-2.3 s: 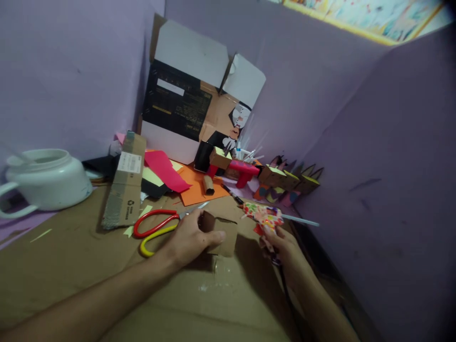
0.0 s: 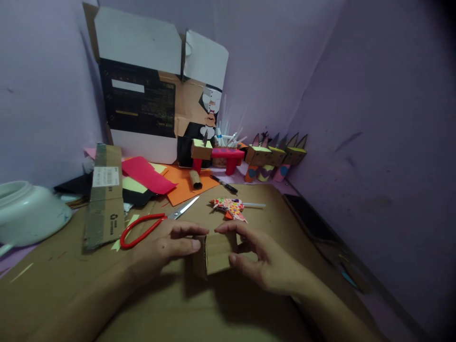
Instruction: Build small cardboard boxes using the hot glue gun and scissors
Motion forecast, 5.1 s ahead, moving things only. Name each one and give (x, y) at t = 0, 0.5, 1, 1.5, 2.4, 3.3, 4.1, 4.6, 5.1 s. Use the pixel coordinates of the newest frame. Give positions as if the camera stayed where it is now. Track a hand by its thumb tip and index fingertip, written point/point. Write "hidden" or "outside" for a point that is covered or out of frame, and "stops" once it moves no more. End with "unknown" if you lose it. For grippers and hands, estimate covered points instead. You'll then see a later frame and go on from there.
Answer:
small brown cardboard box: (215, 251) (220, 242) (220, 232) (223, 233) (218, 246) (215, 242) (196, 240) (184, 239) (185, 241)
colorful patterned hot glue gun: (229, 208) (229, 208) (229, 208) (229, 208) (229, 208) (229, 208) (251, 196) (238, 224) (246, 234)
left hand: (204, 246)/(211, 232) (208, 237)/(209, 223) (221, 236)/(226, 214) (221, 235)/(216, 214) (221, 243)/(223, 224) (216, 234)/(216, 225) unknown
right hand: (231, 258)/(216, 234) (223, 265)/(221, 220) (224, 232)/(234, 222) (211, 248)/(220, 209) (221, 247)/(220, 219) (216, 235)/(216, 220) (240, 217)/(241, 215) (241, 241)/(240, 240) (246, 254)/(239, 244)

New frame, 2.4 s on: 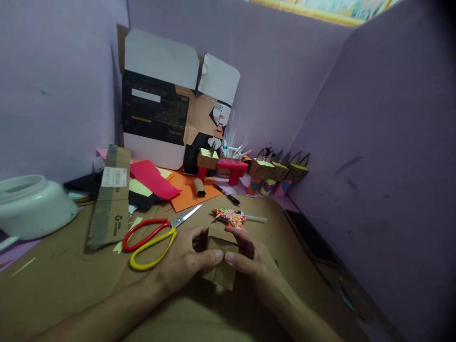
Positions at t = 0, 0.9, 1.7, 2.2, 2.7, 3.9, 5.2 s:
small brown cardboard box: (221, 256) (217, 252) (199, 248) (188, 246) (188, 248) stops
colorful patterned hot glue gun: (232, 218) (232, 218) (254, 209) (241, 236) (247, 247) (236, 260) (237, 254)
left hand: (225, 254)/(227, 234) (219, 244)/(219, 235) unknown
right hand: (225, 257)/(224, 229) (221, 245)/(219, 230) (242, 228)/(243, 227) (244, 254)/(243, 252) (248, 268)/(240, 256) (241, 277)/(233, 267) (240, 272)/(235, 264)

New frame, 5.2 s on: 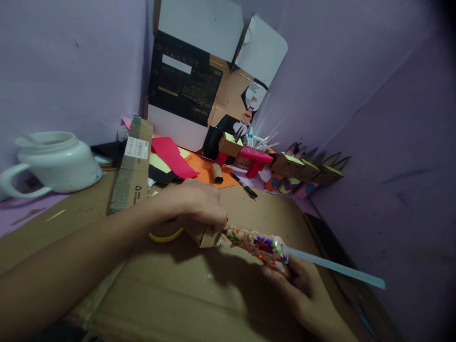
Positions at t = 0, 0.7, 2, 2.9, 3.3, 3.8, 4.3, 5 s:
small brown cardboard box: (204, 232) (204, 232) (223, 221) (236, 225) (240, 230) (212, 194) (214, 208) (225, 219)
colorful patterned hot glue gun: (261, 248) (260, 247) (268, 208) (253, 206) stops
black pen: (246, 187) (246, 187) (246, 187) (246, 187) (246, 187) (246, 187) (255, 168) (284, 236)
left hand: (220, 230)/(207, 221) (221, 229)/(209, 222) (228, 221)/(223, 200) (240, 227)/(233, 202) (251, 238)/(246, 206) (211, 214)/(215, 187) (207, 231)/(218, 195) (214, 235)/(225, 202)
right hand: (258, 265)/(251, 256) (260, 266)/(254, 251) (267, 220)/(261, 219) (256, 220)/(254, 203) (254, 241)/(250, 201) (254, 188)/(254, 185) (258, 179)/(258, 176) (301, 250)/(289, 238)

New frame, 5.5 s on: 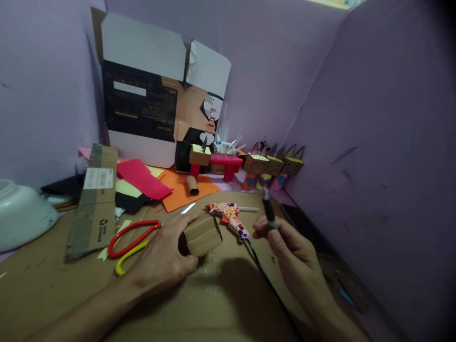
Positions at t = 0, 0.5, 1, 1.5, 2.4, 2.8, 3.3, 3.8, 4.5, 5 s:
small brown cardboard box: (202, 236) (201, 235) (200, 234) (201, 234) (198, 231) (199, 231) (196, 232) stops
black pen: (269, 211) (243, 238) (244, 238) (241, 239) (245, 236) (243, 238) (240, 240) (246, 235) (245, 241) (245, 241)
left hand: (191, 256)/(201, 217) (191, 254)/(200, 216) (190, 252)/(199, 216) (194, 248)/(196, 214) (190, 246)/(192, 212) (192, 246)/(191, 212) (189, 247)/(194, 215) (194, 250)/(195, 215) (193, 246)/(191, 212) (190, 245)/(189, 210)
right hand: (271, 230)/(259, 231) (255, 247)/(238, 230) (256, 243)/(245, 237) (252, 243)/(243, 239) (254, 238)/(248, 239) (250, 240)/(244, 240) (243, 242)/(238, 241) (248, 239)/(240, 236) (255, 245)/(245, 241) (256, 245)/(248, 241)

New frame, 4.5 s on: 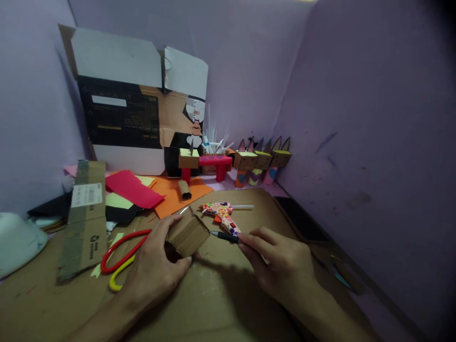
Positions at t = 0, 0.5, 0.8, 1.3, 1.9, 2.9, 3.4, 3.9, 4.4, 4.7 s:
small brown cardboard box: (188, 236) (185, 235) (187, 235) (187, 234) (185, 240) (190, 245) (192, 234) (193, 235) (213, 250) (203, 268)
black pen: (236, 239) (234, 240) (234, 240) (234, 240) (231, 245) (230, 249) (247, 230) (239, 235) (245, 222) (232, 229)
left hand: (186, 251)/(182, 217) (183, 251)/(180, 216) (182, 251)/(181, 216) (182, 250)/(181, 216) (183, 252)/(181, 222) (188, 260)/(191, 225) (190, 253)/(191, 215) (190, 253)/(191, 217) (206, 278)/(209, 222) (188, 291)/(212, 234)
right hand: (245, 242)/(236, 239) (245, 242)/(238, 239) (245, 243)/(237, 240) (245, 244)/(236, 241) (238, 247)/(231, 245) (233, 249)/(228, 249) (249, 235)/(243, 230) (247, 238)/(240, 234) (233, 232)/(229, 231) (219, 267)/(212, 236)

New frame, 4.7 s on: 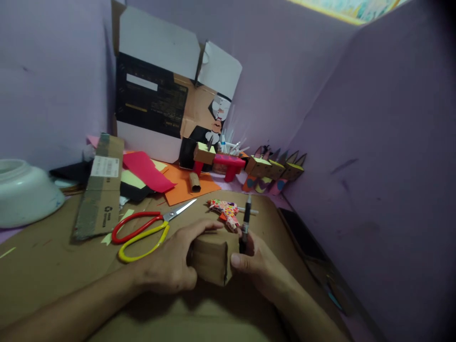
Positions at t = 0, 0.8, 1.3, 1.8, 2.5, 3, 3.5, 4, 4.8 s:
small brown cardboard box: (212, 256) (212, 255) (211, 259) (211, 258) (216, 249) (210, 244) (210, 246) stops
black pen: (246, 226) (238, 231) (237, 231) (239, 231) (256, 220) (249, 244) (246, 252) (246, 268) (235, 183)
left hand: (194, 274)/(222, 227) (206, 268)/(218, 232) (207, 274)/(217, 239) (207, 273)/(215, 237) (214, 261)/(205, 237) (203, 259)/(205, 230) (197, 266)/(215, 238) (200, 263)/(221, 246) (200, 263)/(216, 246)
right hand: (231, 258)/(223, 229) (222, 268)/(227, 240) (220, 269)/(225, 240) (218, 268)/(224, 240) (227, 238)/(241, 231) (214, 269)/(220, 249) (213, 270)/(220, 251) (214, 268)/(233, 273) (230, 196)/(233, 198)

